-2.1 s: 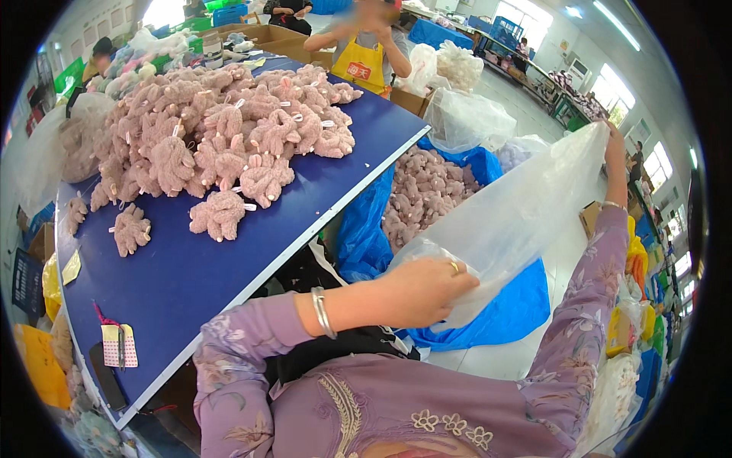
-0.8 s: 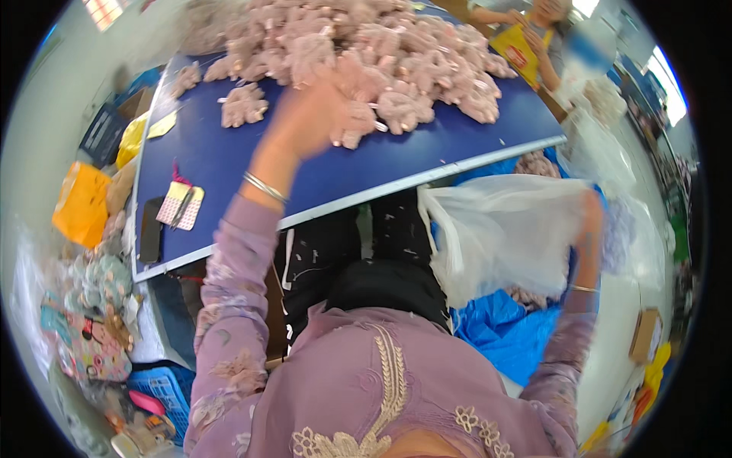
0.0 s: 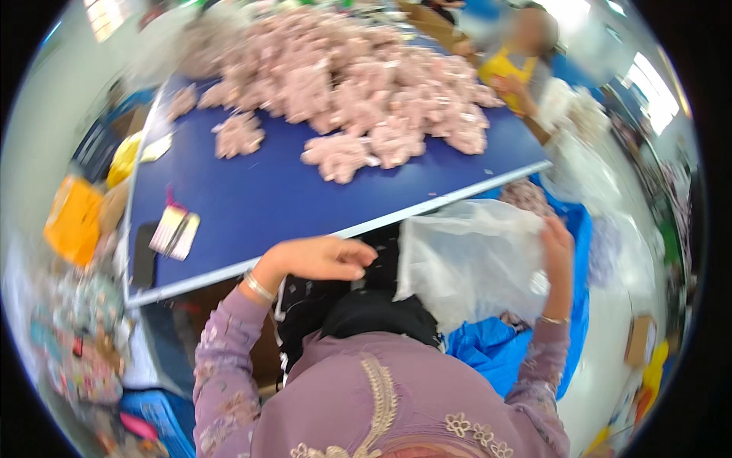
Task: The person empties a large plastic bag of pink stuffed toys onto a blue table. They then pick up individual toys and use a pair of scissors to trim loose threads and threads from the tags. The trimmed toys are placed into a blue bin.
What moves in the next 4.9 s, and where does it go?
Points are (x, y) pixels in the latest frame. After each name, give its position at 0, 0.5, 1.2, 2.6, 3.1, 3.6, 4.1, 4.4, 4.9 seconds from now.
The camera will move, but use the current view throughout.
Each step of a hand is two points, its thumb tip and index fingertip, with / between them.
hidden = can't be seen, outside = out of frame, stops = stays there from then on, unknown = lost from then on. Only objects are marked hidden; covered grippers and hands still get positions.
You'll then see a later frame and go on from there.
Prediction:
large clear plastic bag: (475, 261) (474, 269) (536, 275) (418, 264) (554, 247) (539, 232) (544, 227) (528, 216) (504, 217)
right hand: (543, 229)/(539, 224) (496, 235)/(493, 234) (432, 232)/(428, 223) (529, 224)/(529, 213) (447, 203)/(468, 162) (569, 185)/(549, 183) (553, 177)/(534, 169) (597, 173)/(586, 153) (541, 139)/(534, 131)

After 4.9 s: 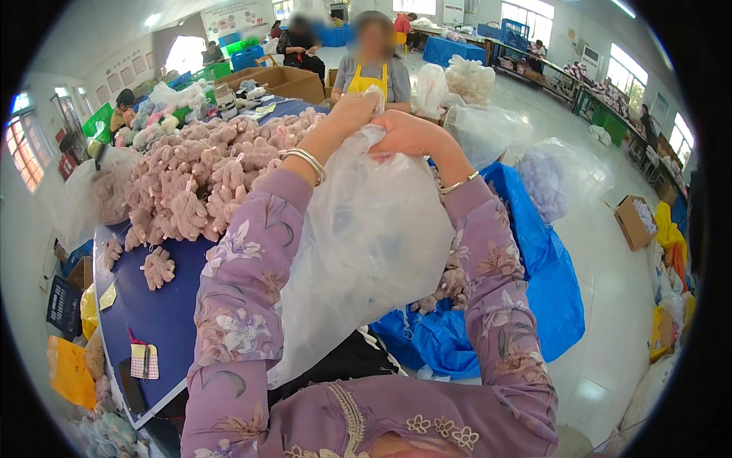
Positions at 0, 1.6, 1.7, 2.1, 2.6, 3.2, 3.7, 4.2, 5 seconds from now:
large clear plastic bag: (360, 246) hidden (632, 277) (544, 323) (516, 317) (427, 283) stops
thread snips with pink cord: (146, 358) (146, 358) (146, 358) (146, 358) (146, 358) (146, 358) (146, 358) (152, 359) (229, 280)
left hand: (380, 103)/(372, 106) (326, 197)/(332, 196) (320, 208)/(327, 207) (289, 240)/(296, 238) (277, 262)/(284, 259) (221, 281)/(231, 280) (212, 312)/(216, 314) (156, 369)/(150, 367) (219, 286)/(213, 274)

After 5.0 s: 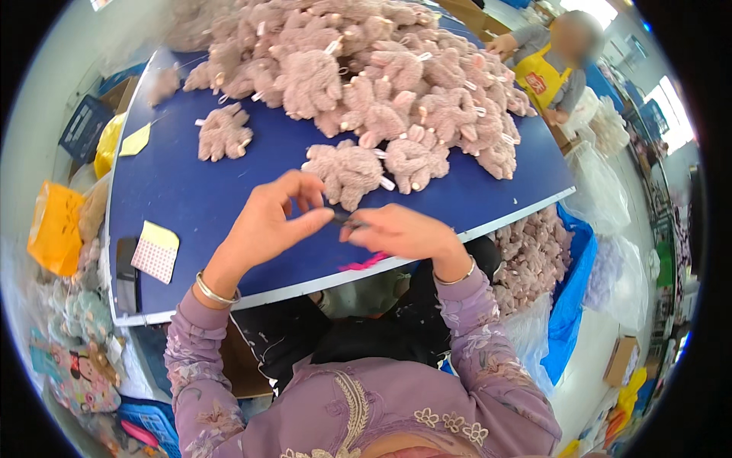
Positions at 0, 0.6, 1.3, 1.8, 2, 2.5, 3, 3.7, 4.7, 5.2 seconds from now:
thread snips with pink cord: (347, 221) (429, 155) (421, 153) (414, 157) (423, 161) (526, 180) (467, 162) (436, 187) (445, 157) (440, 161)
pink plush toy: (345, 172) (340, 158) (363, 140) (360, 160) (360, 153) (613, 129) hidden hidden hidden hidden
pink plush toy: (416, 159) (416, 159) (416, 159) (416, 159) (416, 159) (416, 159) (410, 169) (395, 167) (390, 135) (401, 144)
left hand: (323, 218)/(320, 195) (321, 151)/(332, 146) (325, 139)/(328, 128) (341, 165)/(343, 155) (334, 158)/(335, 141) (353, 164)/(353, 146) (383, 158)/(386, 151) (372, 149)/(377, 163) (381, 145)/(378, 139) (383, 141)/(389, 137)
right hand: (356, 234)/(357, 241) (401, 153)/(395, 167) (385, 153)/(389, 152) (391, 154)/(381, 146) (402, 152)/(393, 157) (556, 168)/(540, 145) (447, 162)/(448, 144) (430, 156)/(418, 177) (426, 158)/(427, 144) (417, 165)/(418, 152)

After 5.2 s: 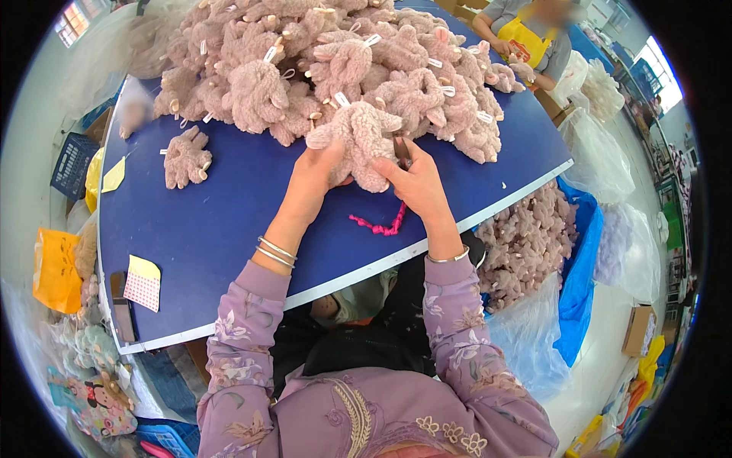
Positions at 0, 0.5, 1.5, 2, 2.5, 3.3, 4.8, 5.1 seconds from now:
large clear plastic bag: (528, 334) (528, 334) (528, 334) (528, 334) (528, 334) (528, 334) (528, 334) (526, 362)
thread snips with pink cord: (403, 153) (406, 149) (427, 147) (431, 159) (451, 136) (443, 150) (518, 242) (477, 362)
pink plush toy: (357, 142) (337, 142) hidden hidden hidden hidden hidden hidden
pink plush toy: (412, 98) (412, 98) (419, 100) (375, 129) (399, 131) (410, 144) hidden hidden
pink plush toy: (341, 65) (341, 65) (341, 65) (341, 65) (341, 65) (341, 65) (343, 100) (348, 116)
left hand: (337, 142)/(346, 135) (317, 140)/(328, 133) (406, 128)/(399, 85) (344, 138)/(362, 148) (362, 119)/(380, 132) (388, 162)/(387, 149) (344, 150)/(346, 133) (343, 153)/(343, 138)
right hand: (376, 162)/(379, 147) (390, 148)/(377, 150) (412, 151)/(408, 159) (432, 133)/(412, 131) (440, 129)/(431, 137) (422, 146)/(428, 140) (521, 232)/(506, 228) (479, 357)/(480, 357)

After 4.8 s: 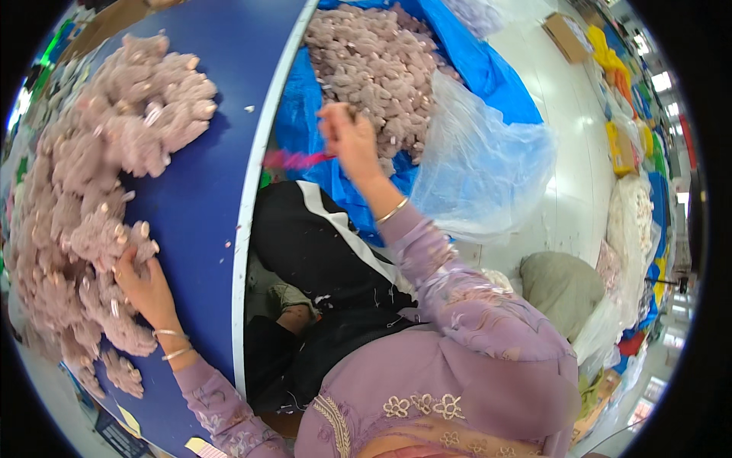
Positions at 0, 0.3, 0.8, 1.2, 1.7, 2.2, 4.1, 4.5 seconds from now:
large clear plastic bag: (480, 166) (502, 166) (519, 176) (485, 176) stops
thread snips with pink cord: (347, 117) (462, 205) (477, 221) (438, 200) (262, 124) (136, 237) (136, 282) (141, 282)
pink plush toy: (105, 240) (122, 237) (115, 184) hidden hidden hidden hidden hidden
pink plush toy: hidden hidden hidden (130, 224) (130, 224) (133, 268) hidden hidden
left hand: (147, 259)/(133, 250) (149, 262)/(137, 254) (93, 210)/(83, 198) (338, 205)/(339, 188) (166, 304)/(164, 296) (160, 308)/(129, 301) (121, 332)/(119, 310) (128, 325)/(127, 307)
right hand: (337, 107)/(321, 120) (459, 201)/(460, 199) (473, 214)/(473, 216) (409, 246)/(412, 245) (246, 130)/(248, 135) (140, 257)/(152, 258) (132, 303)/(141, 293) (143, 304)/(134, 295)

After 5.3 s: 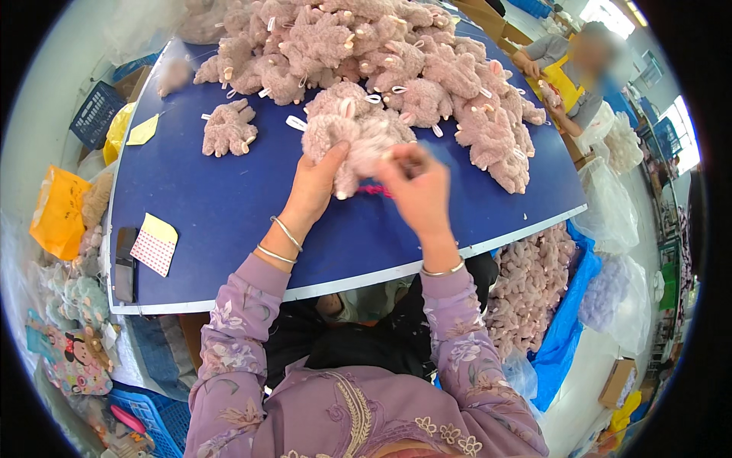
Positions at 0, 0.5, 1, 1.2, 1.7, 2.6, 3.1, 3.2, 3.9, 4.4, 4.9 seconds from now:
thread snips with pink cord: (409, 168) (437, 142) (409, 152) (431, 194) (431, 138) (431, 122) (393, 156) (387, 159) (415, 142) (439, 131) (432, 132)
pink plush toy: (347, 147) (583, 258) hidden hidden hidden hidden hidden hidden hidden hidden hidden
pink plush toy: (229, 128) (281, 128) (357, 154) (430, 137) hidden hidden hidden hidden hidden hidden hidden
pink plush toy: (381, 130) (381, 130) (381, 130) (381, 130) (381, 130) (377, 110) (361, 137) (360, 136) (367, 164) (596, 237) hidden
pink plush toy: (340, 101) (340, 101) (340, 101) (340, 101) (340, 101) (340, 101) (340, 101) (340, 101) (340, 101) (374, 125) (376, 151)
pink plush toy: (318, 40) (318, 40) (318, 40) (318, 40) (318, 40) (318, 40) (318, 40) (318, 40) (318, 40) (318, 40) (322, 58)
left hand: (340, 143)/(344, 133) (273, 148)/(269, 135) (321, 151)/(335, 146) (317, 140)/(334, 135) (418, 259)/(446, 240) (348, 184)/(366, 135) (363, 182)/(341, 134) (368, 183)/(347, 137) (318, 145)/(334, 158) (362, 157)/(360, 143) (318, 101)/(318, 98)
right hand: (381, 163)/(387, 157) (418, 140)/(409, 140) (376, 159)/(378, 153) (467, 142)/(448, 128) (412, 139)/(414, 141) (409, 117)/(403, 124) (370, 166)/(367, 153) (362, 169)/(358, 157) (389, 150)/(390, 142) (416, 130)/(410, 139) (413, 135)/(413, 137)

